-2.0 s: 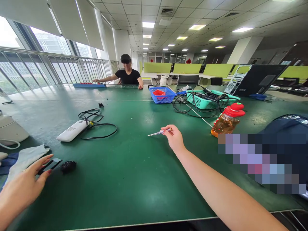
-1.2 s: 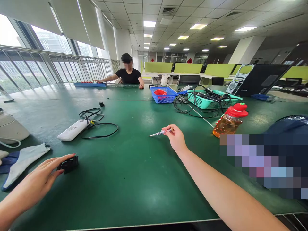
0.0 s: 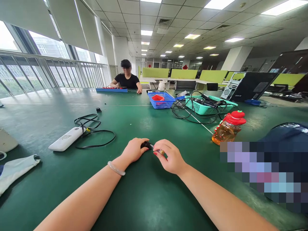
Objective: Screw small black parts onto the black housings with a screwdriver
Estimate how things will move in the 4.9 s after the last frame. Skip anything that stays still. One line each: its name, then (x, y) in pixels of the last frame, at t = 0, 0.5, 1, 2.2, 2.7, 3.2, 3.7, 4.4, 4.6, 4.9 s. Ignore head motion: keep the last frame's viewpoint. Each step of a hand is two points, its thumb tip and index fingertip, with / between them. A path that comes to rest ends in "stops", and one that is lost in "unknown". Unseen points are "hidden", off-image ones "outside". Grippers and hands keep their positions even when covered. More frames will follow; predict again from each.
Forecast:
thin metal screwdriver: (157, 150) (152, 154) (151, 155) (155, 151) (155, 150) (161, 143) (161, 141) (155, 149) (159, 144) (159, 142)
small black insert part: hidden hidden hidden hidden (146, 139) (149, 138) (155, 138) stops
right hand: (156, 151)/(153, 152) (152, 157)/(148, 160) (153, 159)/(148, 162) (156, 154)/(152, 155) (156, 154)/(152, 155) (161, 143)/(159, 144) (159, 139)/(161, 141) (155, 150)/(152, 150) (160, 145)/(158, 145) (160, 142)/(158, 143)

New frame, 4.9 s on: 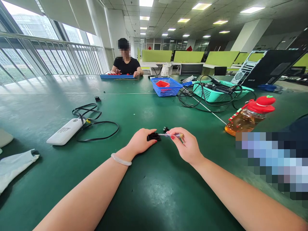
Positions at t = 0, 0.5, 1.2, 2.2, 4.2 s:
thin metal screwdriver: (170, 135) (180, 126) (180, 129) (180, 136) (180, 136)
flat black plastic frame: (153, 135) (148, 133) hidden hidden (61, 177)
left hand: (156, 140)/(157, 130) (145, 134)/(150, 130) (161, 145)/(164, 137) (82, 181)/(93, 163) unknown
right hand: (172, 134)/(169, 135) (183, 124)/(181, 125) (185, 124)/(182, 126) (179, 136)/(176, 138) (180, 134)/(177, 136)

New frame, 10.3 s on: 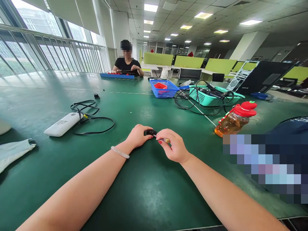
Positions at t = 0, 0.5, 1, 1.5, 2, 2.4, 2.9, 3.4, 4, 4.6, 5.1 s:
thin metal screwdriver: (161, 139) (162, 140) (169, 130) (164, 137) (167, 130) (166, 131) (167, 132) (167, 133) (171, 124) (174, 126) (174, 128)
left hand: (152, 136)/(153, 130) (152, 136)/(153, 130) (152, 136)/(152, 129) (152, 136)/(153, 129) (152, 137)/(152, 125) (152, 138)/(153, 128) (152, 139)/(153, 130) (154, 141)/(156, 132) (146, 128)/(149, 123) (161, 141)/(158, 128) (149, 156)/(152, 151)
right hand: (161, 140)/(157, 141) (160, 142)/(157, 143) (170, 130)/(167, 132) (163, 137)/(161, 139) (167, 130)/(165, 132) (167, 126)/(167, 129) (165, 130)/(164, 134) (166, 131)/(164, 134) (173, 123)/(172, 123) (183, 120)/(181, 123) (182, 120)/(181, 123)

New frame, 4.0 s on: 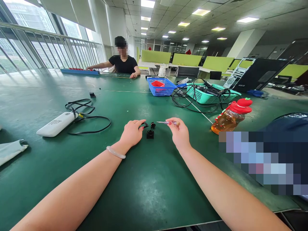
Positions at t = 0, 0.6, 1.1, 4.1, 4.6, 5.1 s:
thin metal screwdriver: (167, 123) (171, 124) (171, 126) (169, 132) stops
black plastic housing: (150, 135) (151, 136) hidden (57, 173) (63, 170) (114, 149)
flat black plastic frame: (143, 125) hidden hidden hidden (62, 165) (111, 146)
left hand: (142, 127)/(146, 121) (157, 139)/(155, 126) (145, 155)/(149, 150) unknown
right hand: (169, 121)/(168, 121) (179, 118)/(177, 121) (178, 118)/(177, 121) (175, 119)/(174, 123) stops

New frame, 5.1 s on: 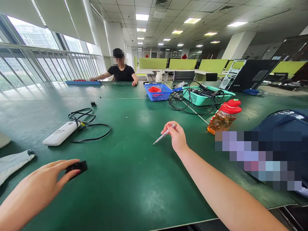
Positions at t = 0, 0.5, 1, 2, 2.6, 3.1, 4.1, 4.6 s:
thin metal screwdriver: (164, 134) (161, 133) (156, 136) (158, 133) (158, 132) (157, 135) (155, 135) (160, 130)
black plastic housing: (114, 153) (147, 137) stops
flat black plastic frame: (112, 151) (146, 135) (142, 136) (143, 137) (143, 135) (143, 137) (143, 136) (138, 134)
right hand: (167, 124)/(166, 127) (159, 131)/(158, 131) (156, 136)/(153, 136) (156, 133)/(156, 133) (156, 128)/(159, 131) (155, 133)/(154, 135) (154, 133)/(153, 136) (157, 129)/(157, 132)

